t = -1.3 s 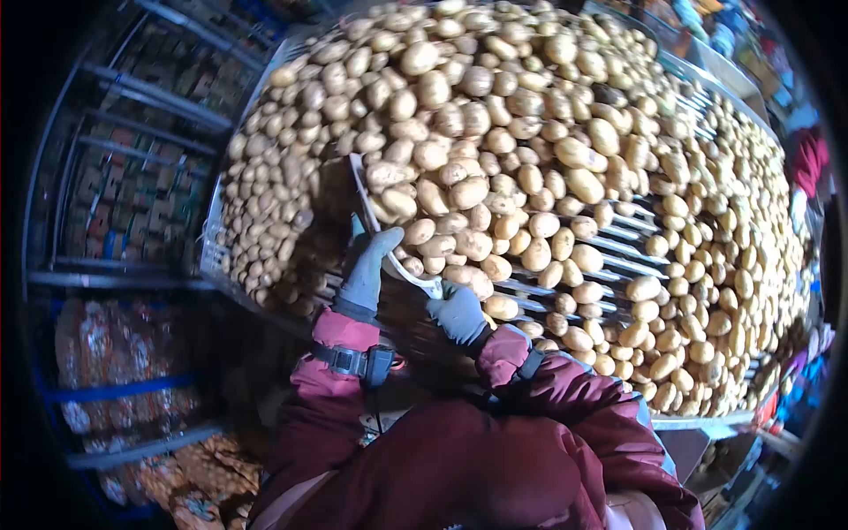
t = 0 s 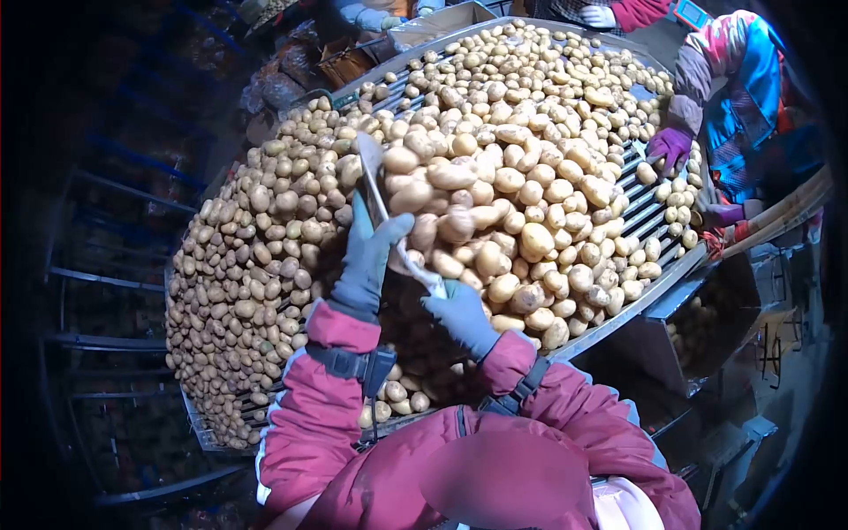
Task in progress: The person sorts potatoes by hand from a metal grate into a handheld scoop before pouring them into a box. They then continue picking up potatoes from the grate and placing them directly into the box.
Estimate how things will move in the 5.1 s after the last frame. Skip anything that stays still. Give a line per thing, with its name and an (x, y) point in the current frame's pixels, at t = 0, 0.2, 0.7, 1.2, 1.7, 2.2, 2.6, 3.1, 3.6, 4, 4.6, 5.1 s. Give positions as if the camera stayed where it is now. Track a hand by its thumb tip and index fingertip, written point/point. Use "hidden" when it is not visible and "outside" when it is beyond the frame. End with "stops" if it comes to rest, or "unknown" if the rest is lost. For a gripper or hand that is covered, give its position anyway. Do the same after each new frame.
metal hand scoop: (386, 216) (452, 184) (415, 185) (254, 409) (230, 400) (244, 342) (253, 322) (290, 286) (248, 394) (243, 345) (266, 276) (343, 224)
pile of potatoes: (477, 212) (537, 182) (519, 193) (519, 193) (243, 335) (271, 307) (289, 286) (346, 259) (346, 259) (262, 295) (316, 257) (414, 228)
left hand: (404, 225)/(377, 187) (482, 189)/(427, 152) (428, 191)/(370, 164) (246, 416)/(235, 413) (242, 393)/(238, 389) (250, 334)/(252, 328) (261, 317)/(252, 310) (296, 307)/(287, 289) (238, 396)/(228, 397) (238, 345)/(229, 339) (275, 277)/(255, 257) (347, 245)/(310, 209)
right hand: (419, 305)/(426, 299) (475, 279)/(477, 272) (443, 283)/(447, 284) (311, 429)/(316, 423) (253, 424)/(251, 414) (268, 379)/(273, 372) (298, 370)/(301, 360) (331, 359)/(338, 359) (301, 417)/(302, 415) (281, 374)/(288, 370) (300, 335)/(306, 331) (368, 312)/(372, 308)

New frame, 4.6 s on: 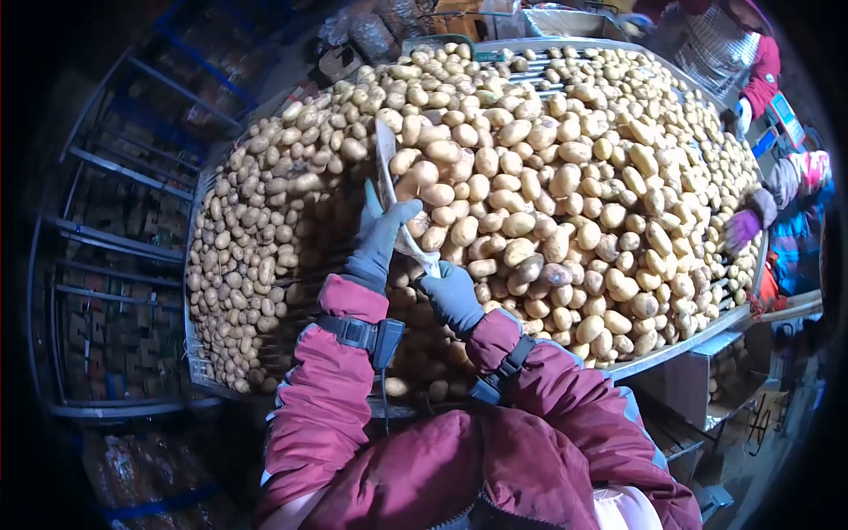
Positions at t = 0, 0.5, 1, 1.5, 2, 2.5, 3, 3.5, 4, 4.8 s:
metal hand scoop: (395, 201) (533, 175) (294, 333) (365, 290) (467, 229) (321, 366) (235, 400) (229, 379) (246, 372) (390, 267)
pile of potatoes: (477, 199) (591, 207) (436, 245) (431, 262) (509, 223) (313, 253) (313, 253) (218, 317) (232, 314) (465, 233)
left hand: (420, 205)/(379, 175) (564, 199)/(501, 144) (298, 335)/(262, 319) (375, 297)/(343, 282) (488, 265)/(408, 214) (344, 405)/(304, 388) (239, 408)/(232, 406) (224, 370)/(229, 368) (249, 366)/(241, 369) (410, 283)/(369, 256)
right hand: (414, 282)/(418, 280) (511, 276)/(512, 273) (349, 392)/(354, 391) (409, 360)/(413, 356) (486, 330)/(484, 333) (387, 380)/(387, 374) (276, 395)/(283, 387) (260, 386)/(266, 377) (281, 382)/(285, 372) (424, 334)/(428, 328)

